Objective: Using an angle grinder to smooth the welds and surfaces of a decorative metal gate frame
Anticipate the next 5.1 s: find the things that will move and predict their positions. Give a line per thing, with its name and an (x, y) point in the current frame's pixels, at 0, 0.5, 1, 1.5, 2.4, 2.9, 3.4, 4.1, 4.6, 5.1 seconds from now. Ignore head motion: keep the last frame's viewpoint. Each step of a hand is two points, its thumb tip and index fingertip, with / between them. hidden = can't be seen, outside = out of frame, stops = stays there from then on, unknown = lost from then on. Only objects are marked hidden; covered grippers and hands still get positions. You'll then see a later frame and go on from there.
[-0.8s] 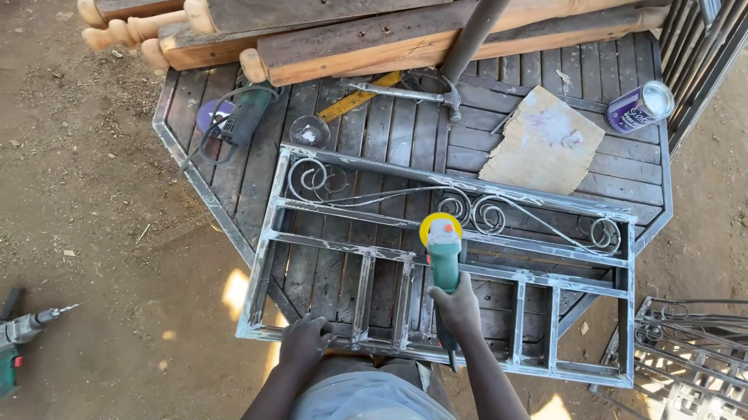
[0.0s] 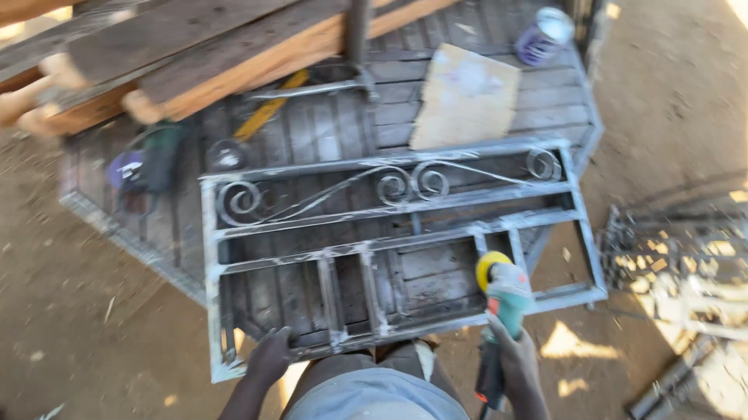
teal angle grinder with yellow disc: (506, 313) (563, 328) (631, 357) (595, 342) (633, 323) (644, 323) (641, 322) (636, 322) (643, 326) (643, 324)
left hand: (308, 349)/(297, 342) (358, 333)/(353, 322) (416, 343)/(401, 322) (419, 225)/(402, 214) (412, 158)/(400, 151) (394, 161)/(392, 152) (396, 162)/(397, 150) (398, 163)/(400, 147) (402, 159)/(396, 151) (516, 249)/(517, 207)
right hand: (489, 320)/(488, 327) (554, 331)/(546, 332) (622, 354)/(612, 364) (588, 341)/(579, 348) (619, 318)/(623, 332) (628, 321)/(645, 337) (625, 322)/(643, 336) (621, 321)/(638, 336) (627, 323)/(644, 339) (629, 322)/(645, 334)

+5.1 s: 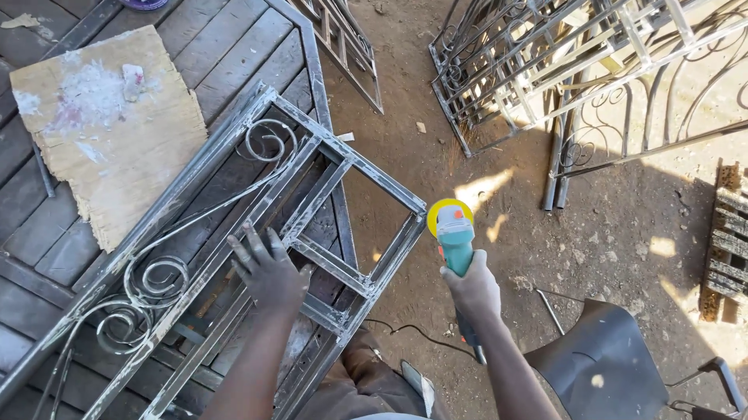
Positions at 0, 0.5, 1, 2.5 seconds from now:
right hand: (444, 269)/(467, 261) (447, 278)/(466, 273) (446, 270)/(466, 275) (442, 274)/(459, 278)

